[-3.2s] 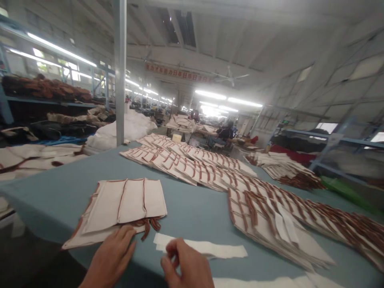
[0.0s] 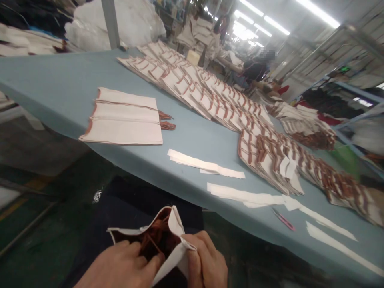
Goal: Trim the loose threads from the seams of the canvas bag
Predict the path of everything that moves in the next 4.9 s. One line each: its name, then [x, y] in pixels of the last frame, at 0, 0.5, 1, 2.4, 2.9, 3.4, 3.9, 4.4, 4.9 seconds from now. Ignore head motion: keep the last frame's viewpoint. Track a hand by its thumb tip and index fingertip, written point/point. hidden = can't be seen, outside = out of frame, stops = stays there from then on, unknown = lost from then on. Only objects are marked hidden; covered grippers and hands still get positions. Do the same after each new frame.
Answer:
cream canvas bag with brown lining: [159, 248] [170, 263] [181, 254] [151, 205] [153, 214] [156, 225] [157, 232] [157, 225] [146, 233]
right hand: [190, 250]/[176, 244] [200, 273]/[187, 259] [222, 268]/[208, 253] [163, 243]/[165, 240] unknown

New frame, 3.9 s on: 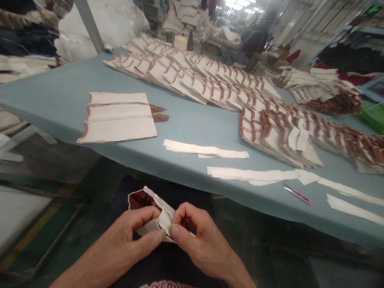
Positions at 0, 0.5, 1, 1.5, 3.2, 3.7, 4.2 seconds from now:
cream canvas bag with brown lining: [153, 214] [153, 209] [148, 218] [147, 225] [151, 222] [168, 205] [172, 192]
left hand: [165, 230]/[167, 237] [164, 219]/[167, 228] [156, 227]/[155, 243] [147, 215]/[149, 235] unknown
right hand: [169, 228]/[176, 235] [173, 223]/[174, 225] [157, 235]/[159, 239] [157, 233]/[159, 238] [198, 222]/[198, 211] [204, 198]/[192, 192] [190, 195]/[182, 202]

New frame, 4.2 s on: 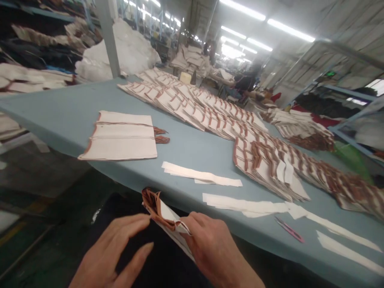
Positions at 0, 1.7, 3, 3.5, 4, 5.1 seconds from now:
cream canvas bag with brown lining: [168, 220] [171, 249] [184, 263] [176, 266] [155, 257] [163, 269]
right hand: [186, 225]/[178, 233] outside/[204, 259] [195, 245]/[199, 264] [184, 253]/[187, 246] [170, 287]/[166, 286] outside/[170, 263]

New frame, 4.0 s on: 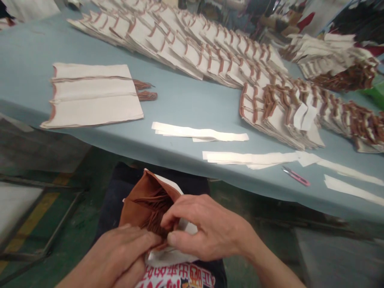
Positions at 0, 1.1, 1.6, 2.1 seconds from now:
cream canvas bag with brown lining: [153, 214] [151, 230] [159, 229] [158, 230]
right hand: [169, 237]/[165, 237] [139, 251]/[160, 223] [160, 229]/[162, 228] [158, 231]/[172, 230]

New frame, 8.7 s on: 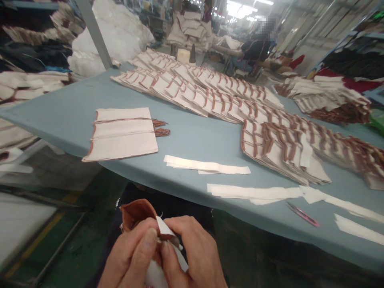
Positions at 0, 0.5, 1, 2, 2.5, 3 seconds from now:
cream canvas bag with brown lining: [148, 236] [143, 261] [148, 257] [159, 249] [163, 233] [154, 225]
short white fabric strip: [168, 232] [169, 233] [179, 223] [189, 235] [187, 221] [180, 225]
left hand: [155, 235]/[158, 244] [136, 231]/[139, 270] unknown
right hand: [163, 238]/[157, 231] [166, 225]/[162, 247] [177, 214]/[175, 232] [176, 233]/[184, 244] [178, 220]/[186, 229] [171, 224]/[179, 233]

